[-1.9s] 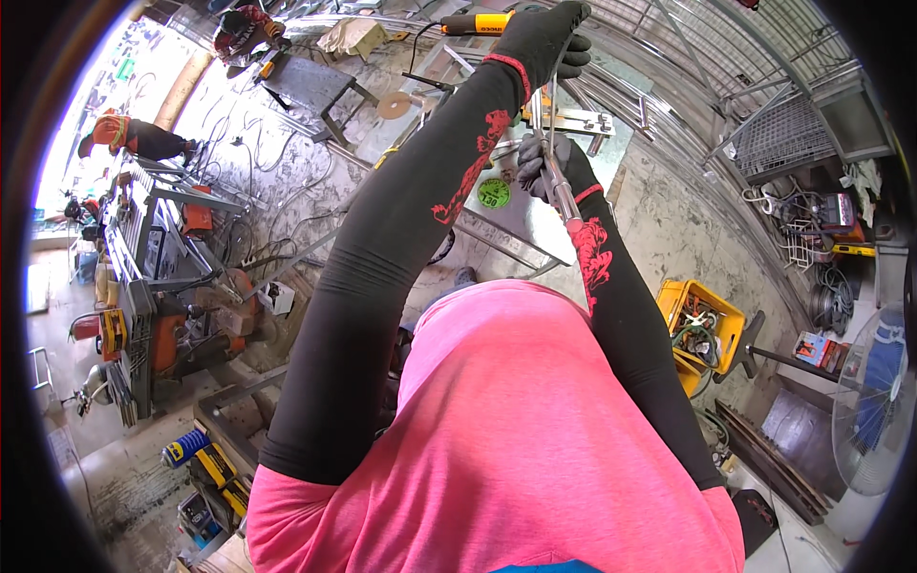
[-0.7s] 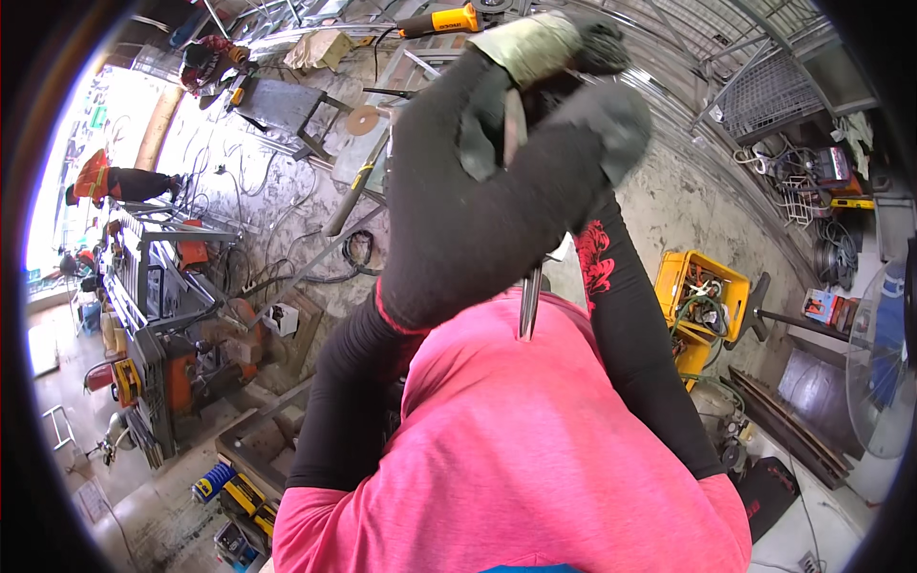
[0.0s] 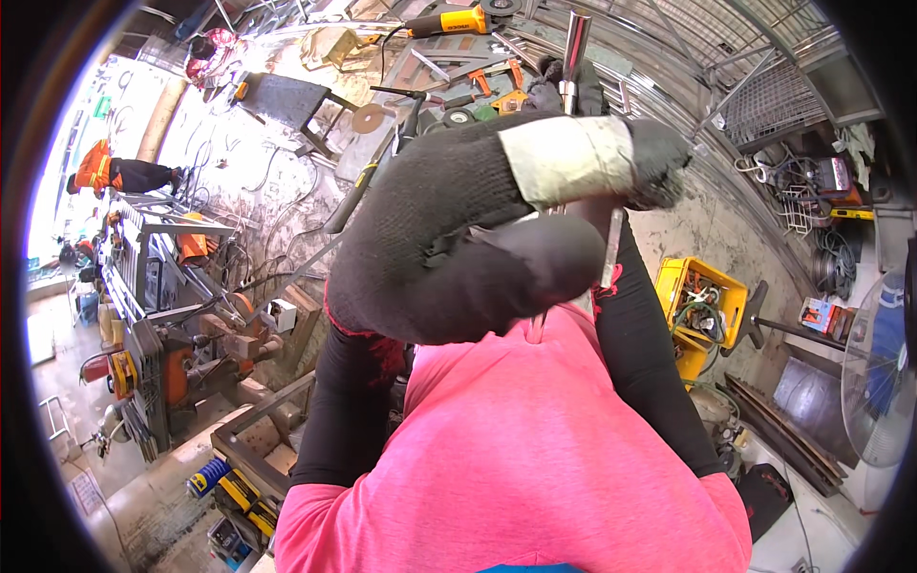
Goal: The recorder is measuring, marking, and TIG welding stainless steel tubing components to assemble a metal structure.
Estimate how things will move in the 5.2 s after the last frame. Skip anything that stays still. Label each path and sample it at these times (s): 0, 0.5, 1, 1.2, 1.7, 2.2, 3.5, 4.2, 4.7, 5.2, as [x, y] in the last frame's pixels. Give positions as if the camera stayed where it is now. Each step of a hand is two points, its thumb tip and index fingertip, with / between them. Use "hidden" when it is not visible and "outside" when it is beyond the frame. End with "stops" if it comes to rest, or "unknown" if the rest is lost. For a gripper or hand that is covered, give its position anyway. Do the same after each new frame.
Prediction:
bent steel tube with flat plate bracket: [569, 97] [583, 112] [570, 157] [563, 154] [531, 314] [541, 296] [543, 210] [565, 134] [561, 127] [550, 114]
left hand: [552, 118]/[572, 92] [398, 222]/[426, 161] [541, 241]/[553, 239] [545, 232]/[555, 237] [621, 232]/[608, 96] [540, 242]/[534, 118] [422, 152]/[454, 94] [569, 194]/[601, 216] [564, 184]/[598, 203] [565, 151]/[574, 197]
right hand: [577, 73]/[541, 75] [617, 59]/[560, 63] [603, 43]/[571, 51] [598, 34]/[567, 54] [554, 99]/[537, 124] [550, 76]/[527, 101] [521, 115]/[524, 107] [544, 48]/[546, 64] [541, 49]/[544, 60] [526, 50]/[531, 62]

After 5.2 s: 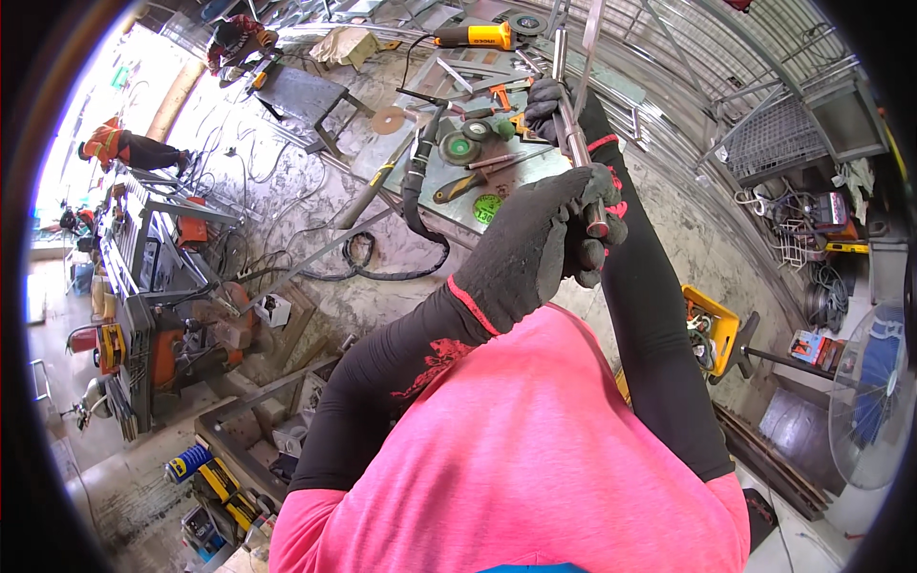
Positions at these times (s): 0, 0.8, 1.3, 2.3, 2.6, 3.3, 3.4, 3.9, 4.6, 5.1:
bent steel tube with flat plate bracket: [572, 132] [582, 142] [579, 114] [613, 99] [596, 118] [579, 117] [578, 122] [575, 160] [555, 194] [547, 214]
left hand: [591, 165]/[594, 207] [594, 205]/[598, 237] [557, 204]/[563, 205] [595, 219]/[587, 229] [596, 219]/[587, 246] [560, 218]/[566, 230] [557, 220]/[565, 230] [551, 247]/[551, 259] [565, 276]/[565, 285] [584, 280]/[579, 296]
right hand: [551, 70]/[555, 82] [576, 60]/[572, 74] [637, 10]/[575, 6] outside outside [623, 5]/[558, 11] [630, 4]/[562, 9] [611, 90]/[577, 83] [584, 213]/[587, 184] [582, 204]/[579, 189]

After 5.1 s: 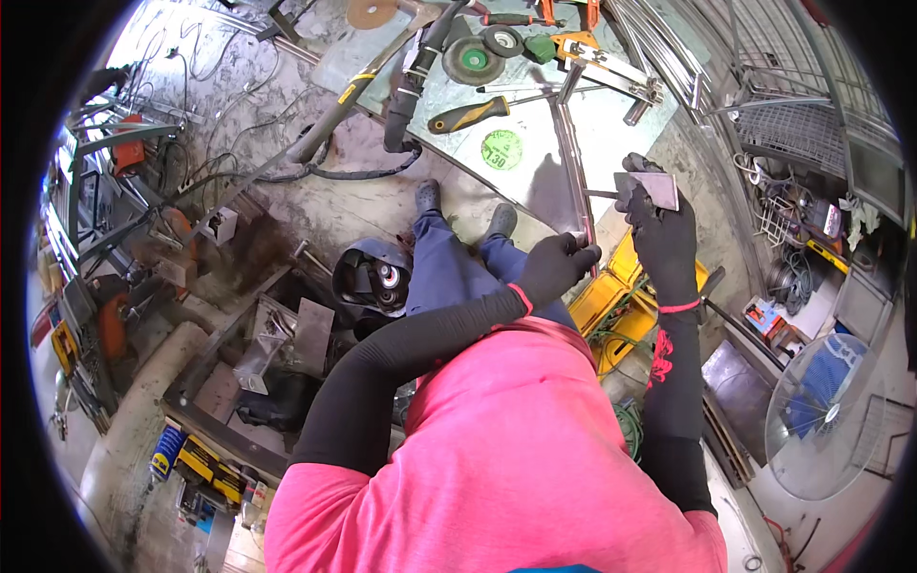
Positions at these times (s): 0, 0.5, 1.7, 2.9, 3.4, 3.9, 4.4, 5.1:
bent steel tube with flat plate bracket: [573, 169] [590, 167] [599, 154] [621, 192] [618, 191] [624, 196] [618, 191] [611, 177]
black TIG welding torch: [431, 47] [436, 44] [437, 64] [558, 151] [564, 155] [569, 160] [563, 156] [550, 142]
left hand: [596, 250]/[582, 260] [435, 100]/[402, 82] [401, 125]/[407, 119] [526, 164]/[519, 153] [534, 165]/[525, 156] [540, 166]/[532, 161] [531, 167]/[520, 161] [521, 167]/[509, 155]
right hand: [632, 187]/[629, 162] [632, 184]/[631, 160] [640, 188]/[642, 163] [648, 174]/[654, 173] [651, 172]/[654, 167] [647, 171]/[651, 167] [651, 173]/[654, 163] [649, 169]/[653, 154]

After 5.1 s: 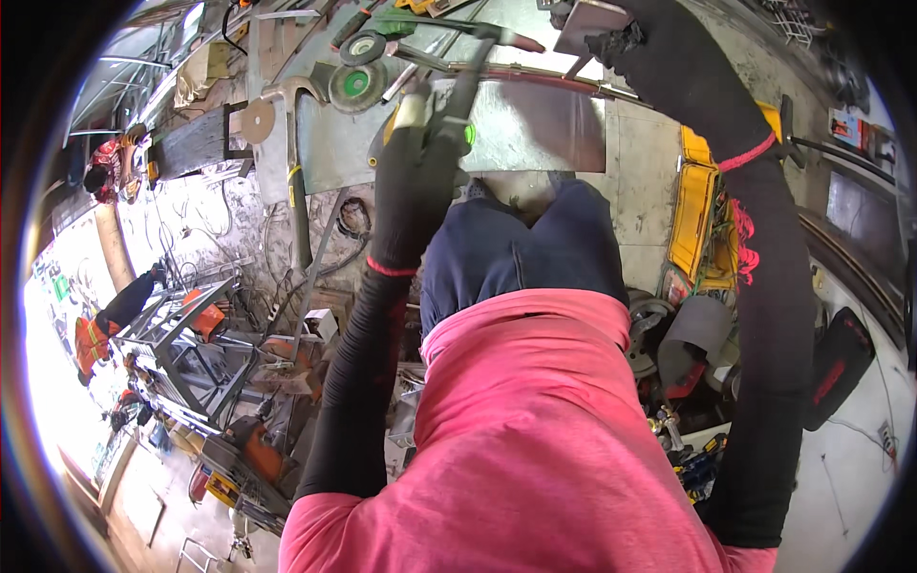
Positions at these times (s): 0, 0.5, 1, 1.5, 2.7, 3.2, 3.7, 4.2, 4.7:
bent steel tube with flat plate bracket: [552, 80] [501, 71] [483, 70] [519, 101] [533, 146] [532, 137] [534, 132] [529, 127] [527, 128]
black TIG welding torch: [461, 97] [293, 151] [306, 102] [316, 96] [318, 137] stops
left hand: [465, 141]/[453, 137] [297, 184]/[312, 174] [315, 123]/[330, 119] [326, 112]/[321, 126] [580, 191]/[576, 198] [578, 186]/[576, 184] [572, 182]/[581, 176] stops
right hand: [578, 37]/[574, 17] [603, 54]/[588, 30] [582, 73]/[547, 39] [564, 70]/[541, 43] [523, 146]/[489, 87] [507, 116]/[467, 71] [508, 112]/[477, 69] [488, 107]/[457, 60] [487, 109]/[454, 56]

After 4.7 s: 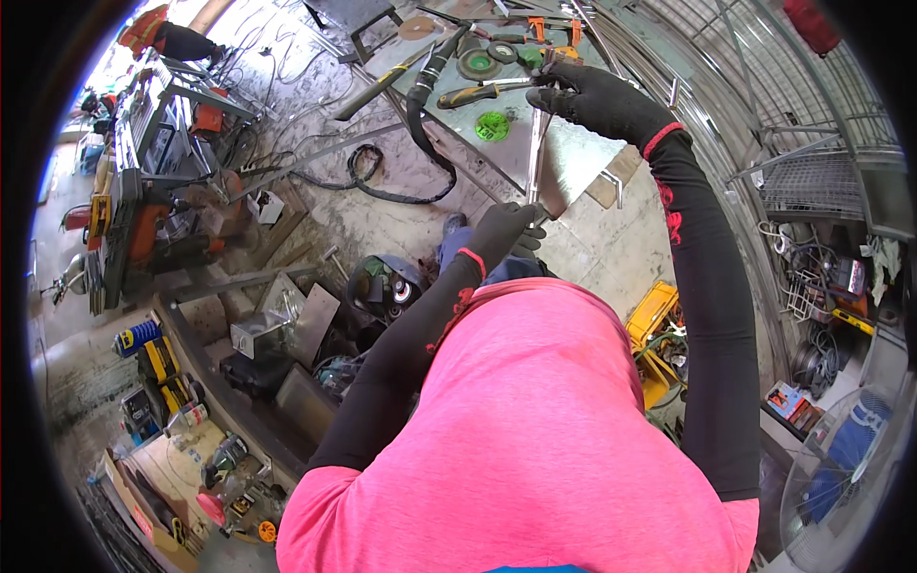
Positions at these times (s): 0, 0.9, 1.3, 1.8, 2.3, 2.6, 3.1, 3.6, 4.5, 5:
bent steel tube with flat plate bracket: [536, 148] [537, 147] [539, 151] [547, 163] [542, 169] [539, 173] [540, 166] [550, 160] [544, 148] [539, 156]
black TIG welding torch: [436, 64] [436, 64] [436, 64] [436, 64] [436, 64] [436, 64] [440, 54] [438, 53] [493, 131] [495, 133]
left hand: [536, 207]/[541, 218] [540, 208]/[539, 218] [539, 210]/[534, 227] [480, 169]/[477, 182] [477, 164]/[469, 180] [438, 131]/[425, 130] [446, 69]/[413, 65] [440, 75]/[415, 73] [449, 162]/[460, 145] [471, 141]/[466, 140]
right hand: [529, 99]/[538, 80] [529, 99]/[541, 90] [530, 100]/[546, 95] [551, 92]/[559, 90] [558, 113]/[551, 117] [564, 120]/[560, 118] [563, 122]/[566, 119] [572, 126]/[577, 120] [535, 172]/[576, 155] [561, 137]/[574, 149]

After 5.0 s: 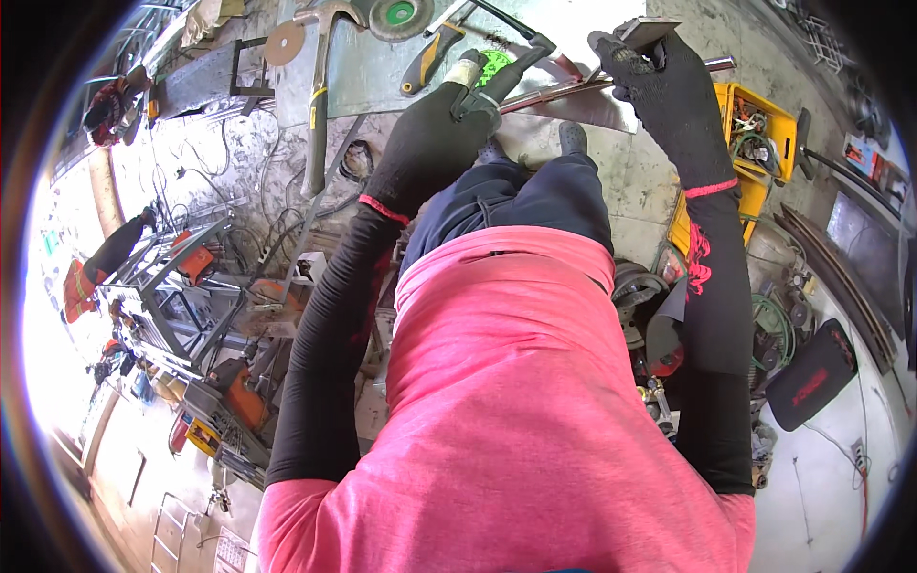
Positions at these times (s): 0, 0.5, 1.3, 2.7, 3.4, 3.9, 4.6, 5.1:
bent steel tube with flat plate bracket: [585, 86] [586, 85] [586, 84] [598, 84] [587, 82] [602, 79] [611, 78] [619, 79]
black TIG welding torch: [502, 83] [504, 92] [501, 96] [509, 93] [505, 98] [507, 104] [508, 100] [514, 98]
left hand: [486, 115]/[473, 112] [491, 133]/[478, 127] [492, 139]/[476, 133] [496, 135]/[492, 124] [495, 143]/[480, 140] [502, 154]/[485, 152] [498, 154]/[478, 151] [501, 148]/[489, 135]
right hand: [597, 50]/[617, 54] [601, 57]/[614, 56] [594, 52]/[609, 58] [607, 63]/[623, 57] [600, 62]/[618, 59] [616, 150]/[618, 127] [606, 142]/[611, 122] [598, 145]/[615, 118]

